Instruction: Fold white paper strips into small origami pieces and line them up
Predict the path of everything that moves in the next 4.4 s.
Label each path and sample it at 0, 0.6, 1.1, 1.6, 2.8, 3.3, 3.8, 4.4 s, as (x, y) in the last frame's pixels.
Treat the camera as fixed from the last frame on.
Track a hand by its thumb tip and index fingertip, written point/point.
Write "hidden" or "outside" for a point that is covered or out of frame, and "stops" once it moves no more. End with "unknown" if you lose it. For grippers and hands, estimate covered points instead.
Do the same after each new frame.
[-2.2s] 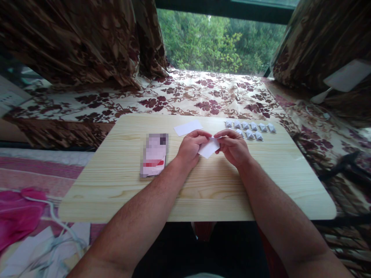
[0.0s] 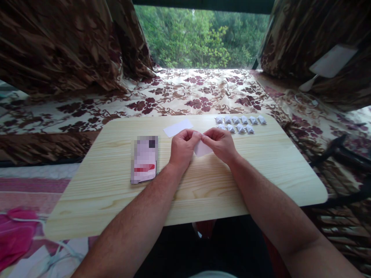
left hand: (202, 134)/(199, 137) (202, 134)/(199, 137) (202, 134)/(199, 137) (203, 134)/(200, 138) (201, 134)/(195, 138) (201, 133)/(196, 140) (204, 135)/(197, 144) (205, 134)/(197, 147)
right hand: (200, 137)/(204, 141) (200, 137)/(204, 141) (200, 138)/(203, 141) (203, 136)/(205, 141) (203, 136)/(205, 142) (203, 136)/(207, 142) (207, 137)/(209, 141) (209, 136)/(210, 140)

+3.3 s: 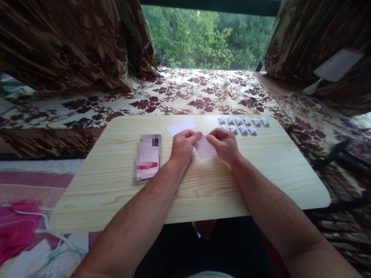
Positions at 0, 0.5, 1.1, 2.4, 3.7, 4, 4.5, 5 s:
white paper strip: (205, 147) (208, 148) (210, 147) (212, 147) (208, 152) stops
left hand: (205, 132)/(199, 139) (208, 134)/(200, 144) (209, 133)/(200, 146) (208, 137)/(198, 148) (210, 141)/(204, 148) (209, 142)/(204, 148) (206, 140)/(203, 147) (205, 139)/(202, 146)

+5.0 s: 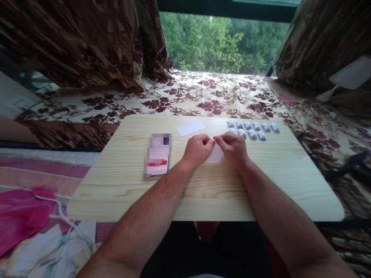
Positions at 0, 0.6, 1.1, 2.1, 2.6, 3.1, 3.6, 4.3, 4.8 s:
white paper strip: (216, 153) (216, 151) (214, 143) (214, 134) (214, 137) (215, 135) (212, 141) (213, 142) (215, 139)
left hand: (214, 140)/(211, 148) (213, 140)/(210, 148) (210, 134)/(207, 142) (207, 138)/(204, 128) (210, 134)/(209, 138) (213, 133)/(212, 132) (207, 138)/(210, 133) (213, 137)/(209, 136) (212, 135)/(208, 132)
right hand: (217, 138)/(215, 143) (217, 138)/(214, 140) (219, 136)/(219, 140) (219, 135)/(222, 136) (219, 134)/(219, 134) (221, 132)/(221, 134) (222, 138)/(217, 135) (222, 140)/(219, 140) (219, 137)/(221, 124)

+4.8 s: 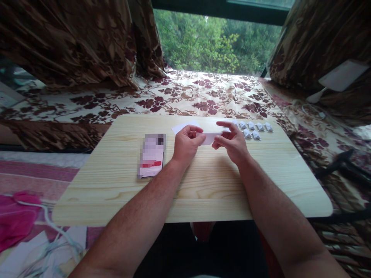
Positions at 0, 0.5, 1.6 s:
right hand: (214, 137)/(216, 124) (214, 134)/(216, 141) (214, 135)/(216, 140)

